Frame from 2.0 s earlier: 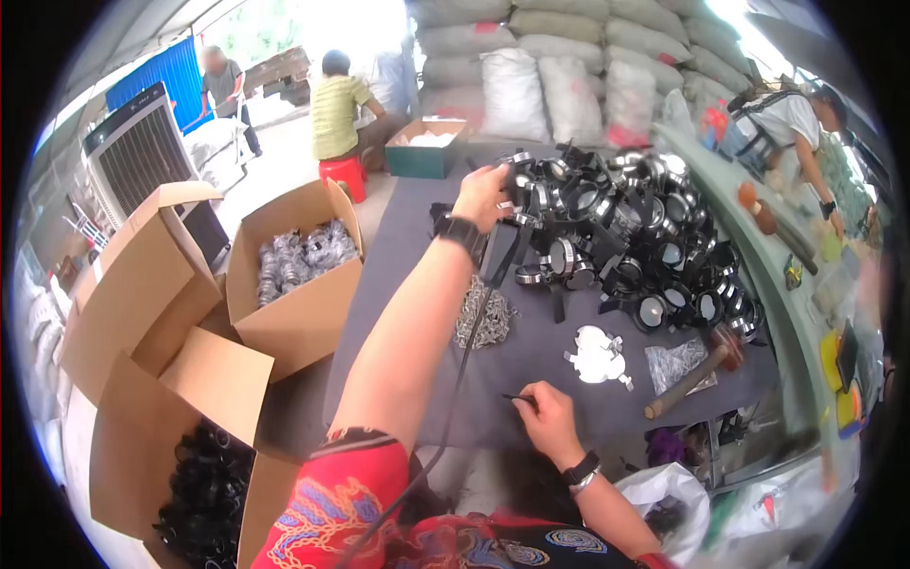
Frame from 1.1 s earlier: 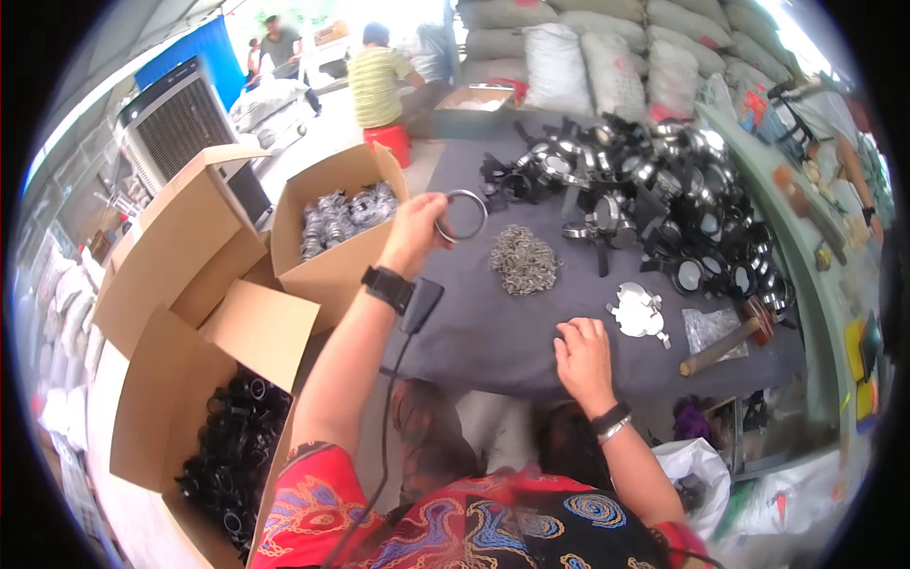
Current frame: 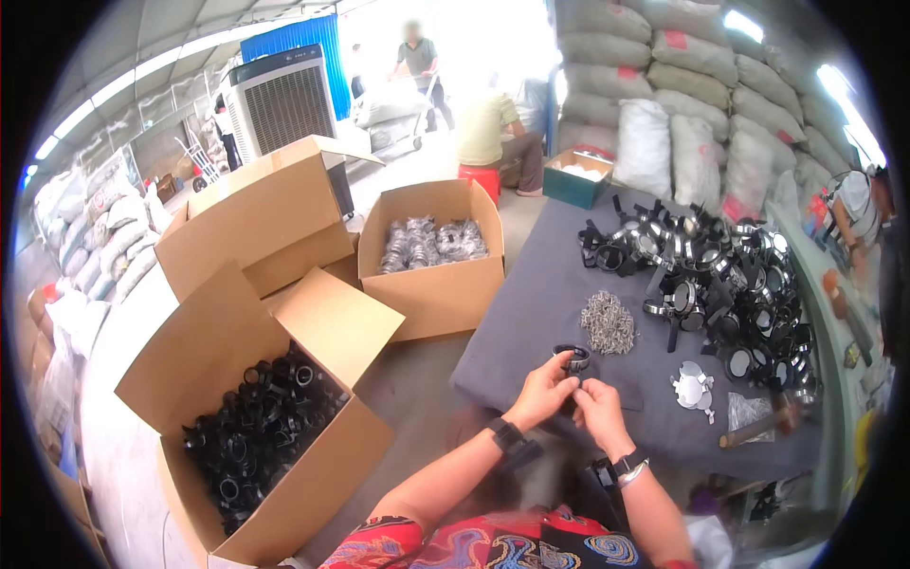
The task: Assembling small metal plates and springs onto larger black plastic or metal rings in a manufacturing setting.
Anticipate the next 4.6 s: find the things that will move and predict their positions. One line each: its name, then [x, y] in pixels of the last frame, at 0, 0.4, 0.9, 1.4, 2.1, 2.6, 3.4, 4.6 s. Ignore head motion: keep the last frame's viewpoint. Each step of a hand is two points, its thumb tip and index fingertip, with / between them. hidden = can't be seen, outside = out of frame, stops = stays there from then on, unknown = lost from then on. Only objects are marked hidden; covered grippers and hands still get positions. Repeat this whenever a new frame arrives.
round metal plate with tab: hidden hidden hidden hidden [694, 371] [704, 377] hidden [563, 346]
left hand: [575, 381]/[573, 354] [572, 374]/[569, 349] [569, 374]/[566, 349] [553, 368]/[549, 341] [563, 368]/[561, 341] [578, 377]/[573, 351] [583, 376]/[571, 340] [567, 373]/[567, 349]
right hand: [578, 388]/[578, 396] [622, 390]/[614, 362] [769, 476]/[658, 437] [487, 556]/[443, 518] [704, 377]/[703, 371] [709, 392]/[714, 382] [660, 407]/[661, 400] [575, 362]/[575, 358]

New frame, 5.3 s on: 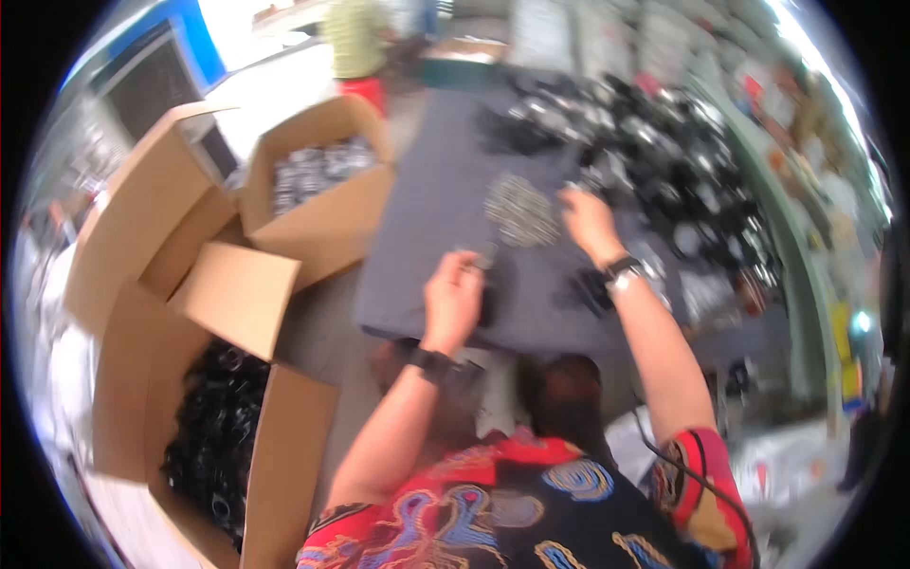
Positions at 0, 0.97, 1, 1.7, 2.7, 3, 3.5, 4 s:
black ring with handle and metal band: [473, 266] [514, 256] [518, 255] [522, 266] [499, 264] [503, 259] stops
round metal plate with tab: [473, 259] hidden hidden [524, 261] [495, 255] stops
wooden-handled hammer: [742, 299] [742, 299] [742, 299] [742, 299] [742, 299] [742, 299] [742, 299] [757, 310]
left hand: [473, 270]/[478, 259] [513, 262]/[514, 250] [515, 262]/[516, 250] [517, 270]/[518, 260] [499, 274]/[499, 261] stops
right hand: [572, 208]/[566, 194] [593, 242]/[600, 233] [594, 244]/[603, 235] [605, 259]/[608, 257] [513, 273]/[517, 270] [587, 273]/[592, 271] [696, 295]/[695, 295] [712, 300]/[711, 295]

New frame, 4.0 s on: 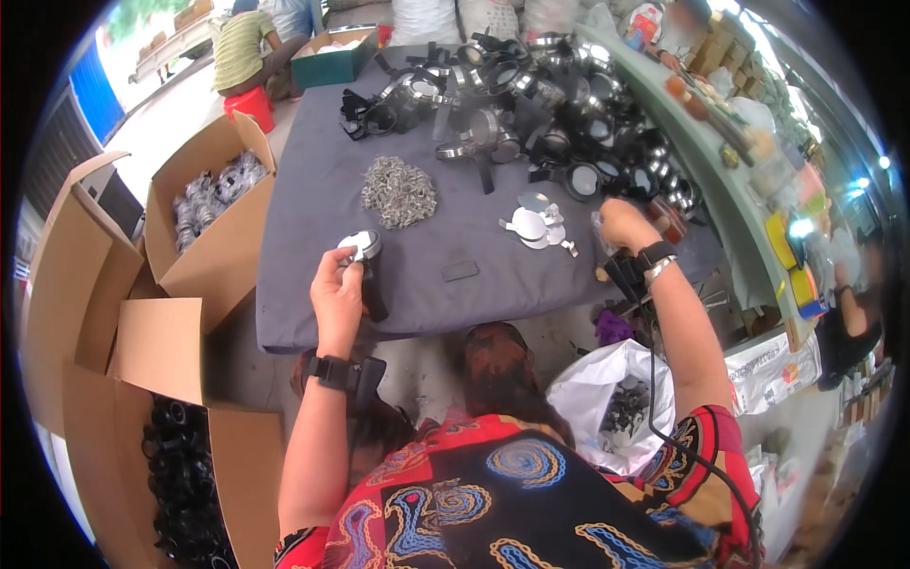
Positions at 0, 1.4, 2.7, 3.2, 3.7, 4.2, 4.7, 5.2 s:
wooden-handled hammer: [653, 222] [622, 205] stops
left hand: [354, 264]/[357, 251] [354, 264]/[356, 250] [377, 252]/[374, 240] [369, 258]/[367, 246] [371, 258]/[369, 247] [373, 259]/[369, 248] [368, 252]/[366, 241] [368, 264]/[369, 252]
right hand: [609, 225]/[607, 221] [613, 241]/[615, 240] [593, 226]/[607, 223] [602, 228]/[602, 227] [592, 233]/[598, 230] [590, 232]/[593, 232] [589, 229]/[592, 230] [588, 227]/[584, 220]

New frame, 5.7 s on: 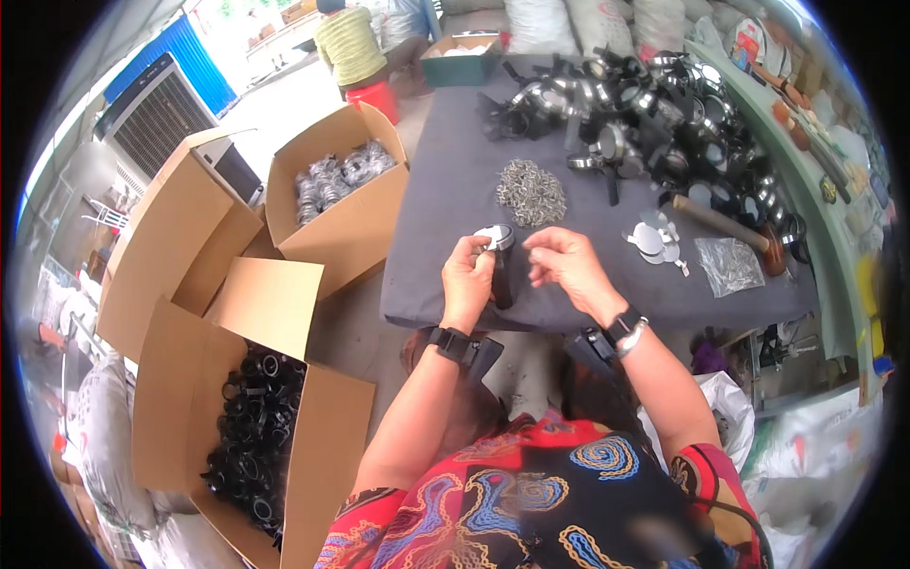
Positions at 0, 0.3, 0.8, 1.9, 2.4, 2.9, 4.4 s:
black ring with handle and metal band: [496, 240] [492, 241] [491, 240] [489, 238] [488, 243] [478, 253] [485, 262]
round metal plate with tab: [491, 236] [488, 235] [487, 235] [486, 232] [487, 237] [479, 248] [484, 257]
left hand: [487, 252]/[490, 242] [485, 253]/[488, 243] [484, 250]/[488, 242] [481, 249]/[485, 239] [478, 249]/[484, 240] [476, 259]/[483, 247] [480, 261]/[480, 264]
right hand: [533, 251]/[528, 246] [511, 253]/[507, 250] [508, 237]/[506, 235] [498, 238]/[500, 250] [493, 244]/[497, 247] [496, 255]/[498, 243] [497, 266]/[498, 253]

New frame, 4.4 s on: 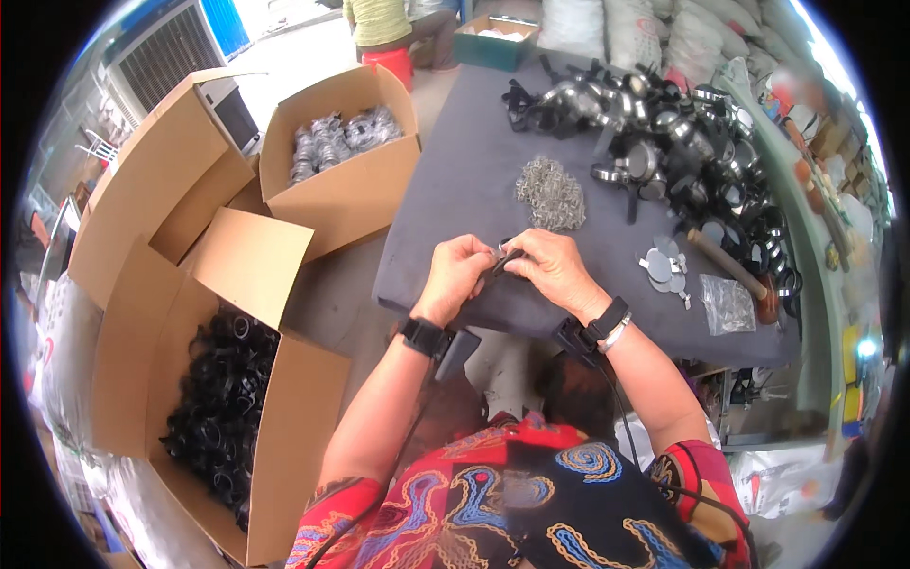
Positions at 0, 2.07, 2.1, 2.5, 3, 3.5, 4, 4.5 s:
black ring with handle and metal band: hidden hidden hidden hidden [544, 113] [543, 118] [500, 146] [500, 157]
left hand: [493, 256]/[492, 260] [473, 259]/[475, 249] [471, 256]/[472, 248] [481, 267]/[484, 260] [476, 252]/[477, 250] [481, 267]/[483, 262] stops
right hand: [511, 266]/[515, 252] [612, 288]/[622, 265] [609, 286]/[619, 265] [612, 289]/[620, 277] [605, 228]/[612, 216] [559, 121]/[548, 110] [508, 154]/[504, 151] [552, 100]/[550, 99]

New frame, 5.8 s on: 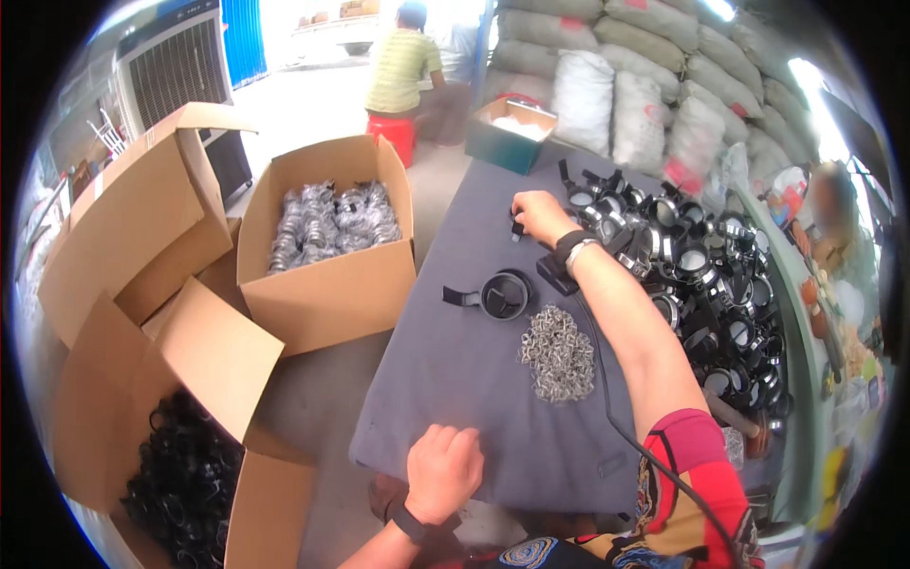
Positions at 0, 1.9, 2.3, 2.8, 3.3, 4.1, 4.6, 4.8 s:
black ring with handle and metal band: [505, 296] [525, 291] [502, 266] [483, 278] [484, 369] [444, 357] [464, 376] [461, 400]
left hand: [471, 446]/[475, 437] [503, 430]/[499, 425] [496, 422]/[491, 419] [491, 409]/[479, 397] [448, 377]/[486, 390] [432, 371]/[426, 375] [467, 391]/[449, 364] [473, 414]/[456, 386]
right hand: [518, 220]/[515, 213] [526, 270]/[529, 265] [518, 284]/[511, 259] [495, 313]/[488, 301] [500, 418]/[497, 406] [586, 440]/[582, 428] [593, 438]/[585, 426] unknown

